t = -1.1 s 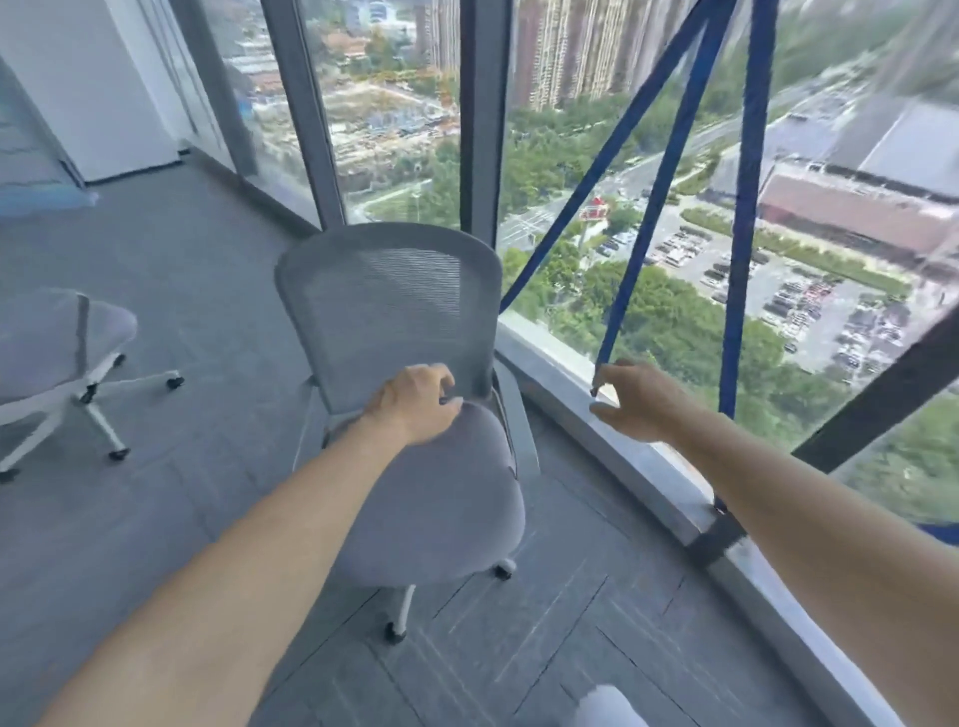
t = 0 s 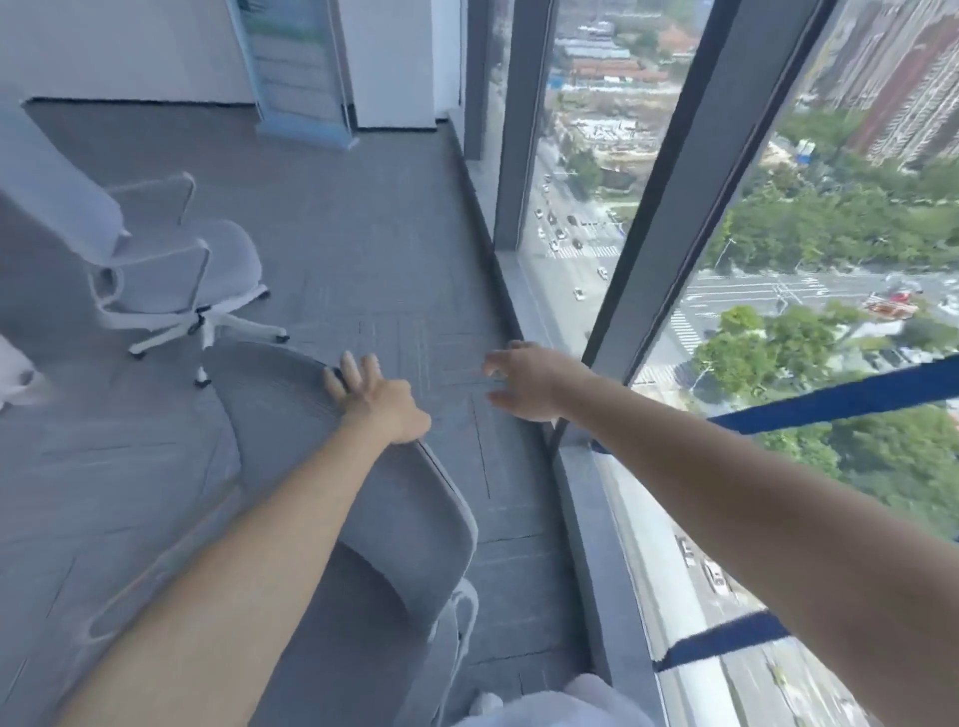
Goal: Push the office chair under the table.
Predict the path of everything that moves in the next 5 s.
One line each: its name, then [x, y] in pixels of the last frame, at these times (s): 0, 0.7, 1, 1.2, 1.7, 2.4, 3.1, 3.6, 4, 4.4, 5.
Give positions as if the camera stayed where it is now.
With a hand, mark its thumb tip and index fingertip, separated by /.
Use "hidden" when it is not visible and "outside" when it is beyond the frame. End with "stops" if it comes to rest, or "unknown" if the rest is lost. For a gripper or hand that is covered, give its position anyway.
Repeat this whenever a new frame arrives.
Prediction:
gray mesh office chair: [337, 562] [363, 544] [345, 513] [299, 494] [119, 457] outside outside outside outside outside outside
left hand: [405, 422]/[399, 409] [408, 459]/[345, 389] [368, 483]/[306, 428] [312, 501]/[257, 465] [73, 474]/[30, 500] outside outside outside outside outside outside
right hand: [488, 391]/[485, 371] [365, 417]/[334, 391] [340, 425]/[310, 391] [303, 433]/[279, 392] [140, 398]/[131, 380] outside outside outside outside outside outside

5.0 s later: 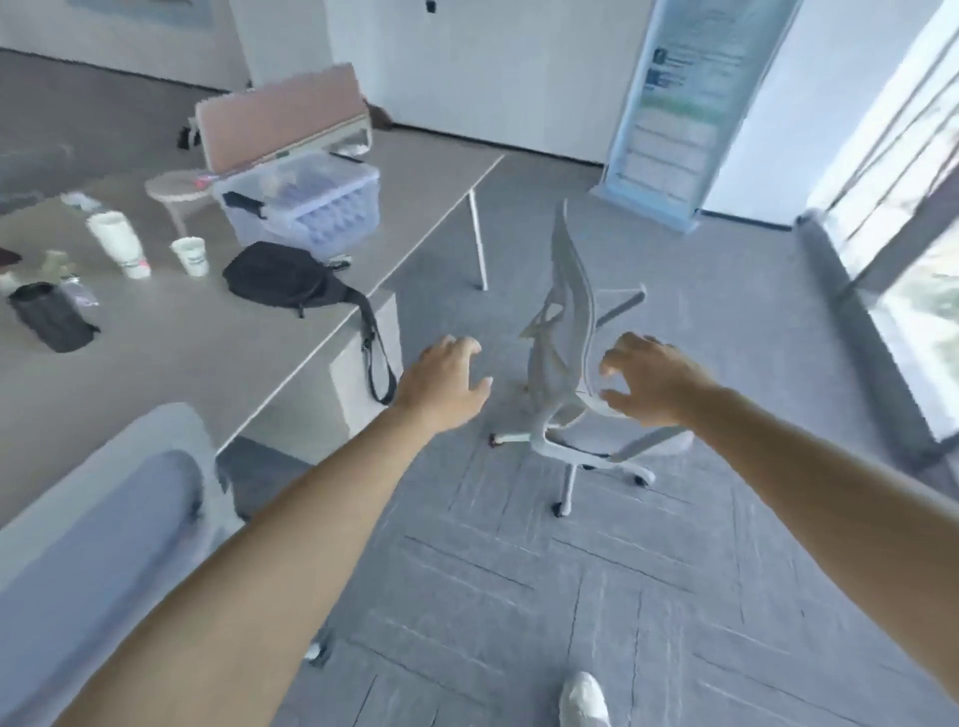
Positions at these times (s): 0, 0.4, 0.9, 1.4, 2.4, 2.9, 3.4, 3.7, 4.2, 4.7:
gray mesh office chair: [587, 390] [587, 390] [587, 390] [594, 377] [603, 401] [583, 377] [578, 346] [572, 325] [533, 291] [484, 279]
left hand: [488, 377]/[473, 351] [637, 328]/[631, 294] [566, 260]/[586, 235] [568, 253]/[573, 239] [705, 316]/[688, 308] [697, 280]/[672, 279] [701, 242]/[674, 244] [686, 215]/[659, 220] [618, 182]/[607, 187] [561, 157]/[541, 170]
right hand: [597, 394]/[601, 375] [761, 360]/[763, 344] [597, 282]/[608, 274] [578, 276]/[581, 257] [738, 316]/[735, 311] [731, 273]/[726, 265] [716, 230]/[709, 227] [694, 207]/[682, 205] [628, 176]/[621, 174] [559, 156]/[558, 151]

